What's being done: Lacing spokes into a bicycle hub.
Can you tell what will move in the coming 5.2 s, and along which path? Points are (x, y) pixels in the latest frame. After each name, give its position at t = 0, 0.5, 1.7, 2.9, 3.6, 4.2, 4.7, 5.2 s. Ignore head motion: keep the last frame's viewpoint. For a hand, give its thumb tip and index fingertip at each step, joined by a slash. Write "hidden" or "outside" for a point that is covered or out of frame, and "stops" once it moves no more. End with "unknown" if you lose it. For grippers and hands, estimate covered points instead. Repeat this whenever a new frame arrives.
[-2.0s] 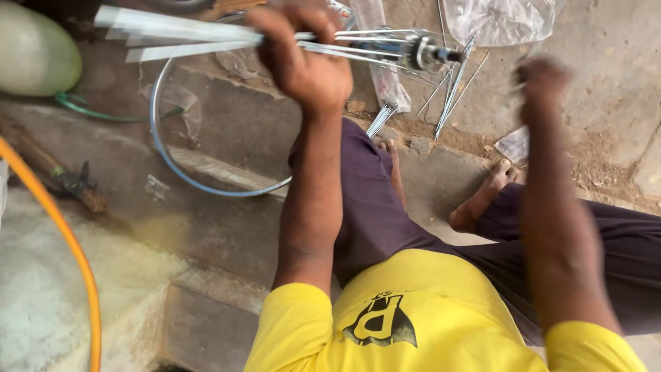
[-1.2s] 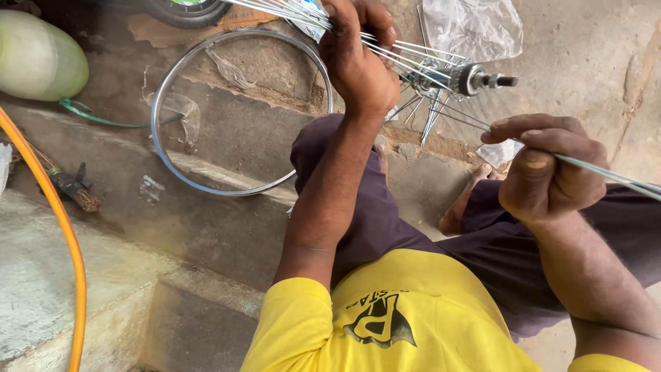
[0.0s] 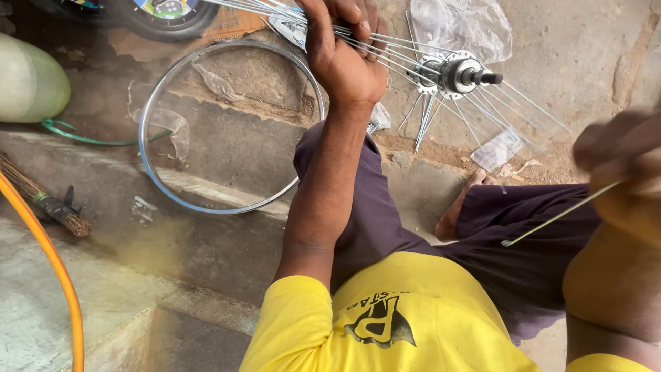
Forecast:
bicycle hub with spokes: (447, 74) (454, 84) (472, 99) (353, 96) (365, 101) (373, 107) (379, 101) (376, 101)
few thin metal spokes: (589, 198) (590, 92) (578, 115) hidden hidden hidden hidden hidden
bunch of metal spokes: (427, 116) (427, 116) (427, 116) (427, 116) (431, 109) (435, 112) (431, 108) (443, 122)
left hand: (302, 6)/(350, 24) (332, 8)/(381, 32) (369, 10)/(407, 39) (202, 117)/(269, 104) (220, 117)/(287, 106) (230, 123)/(296, 112) (242, 111)/(307, 108) (237, 118)/(299, 112)
right hand: (555, 178)/(551, 147) (651, 114)/(610, 114) (522, 104)/(515, 104) (413, 99)/(420, 98) (414, 111)/(417, 112) (417, 107)/(417, 96) (417, 139)/(435, 130) (451, 143)/(454, 141)

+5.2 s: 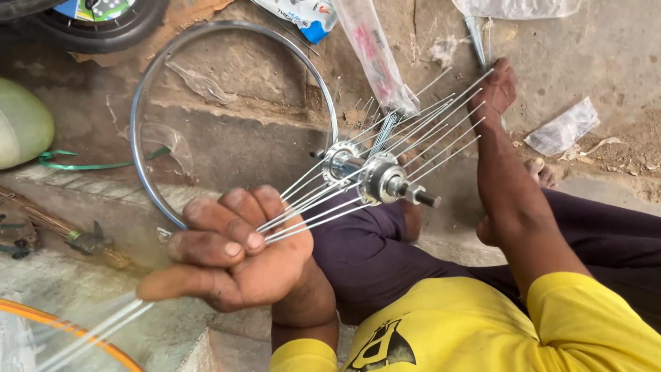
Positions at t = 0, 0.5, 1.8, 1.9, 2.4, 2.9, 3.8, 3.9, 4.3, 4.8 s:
bicycle hub with spokes: (364, 172) (370, 175) (391, 277) (399, 279) (426, 272) (425, 270) (428, 271) (428, 272) (428, 269) (429, 262)
bunch of metal spokes: (483, 60) (482, 49) outside outside outside outside outside outside outside outside
left hand: (149, 296)/(239, 254) (169, 277)/(252, 245) (237, 262)/(321, 224) (215, 249)/(306, 221) (219, 209)/(314, 206) (218, 200)/(310, 201) (197, 190)/(291, 212) (198, 192)/(292, 212) (200, 189)/(294, 210) (200, 180)/(292, 205)
right hand: (494, 69)/(498, 66) (486, 73)/(493, 64) outside outside outside outside/(595, 364) outside outside outside outside

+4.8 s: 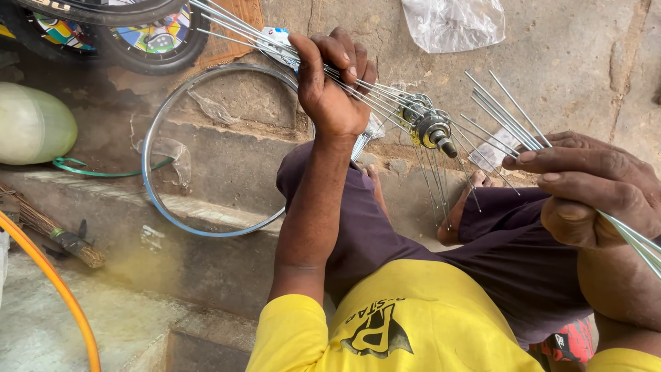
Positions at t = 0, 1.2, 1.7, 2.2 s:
bunch of metal spokes: (568, 181) (578, 167) (596, 155) (598, 135)
left hand: (293, 45)/(341, 69) (296, 23)/(335, 53) stops
right hand: (553, 205)/(553, 179) (544, 166)/(527, 146) (546, 152)/(529, 134) (554, 129)/(532, 115)

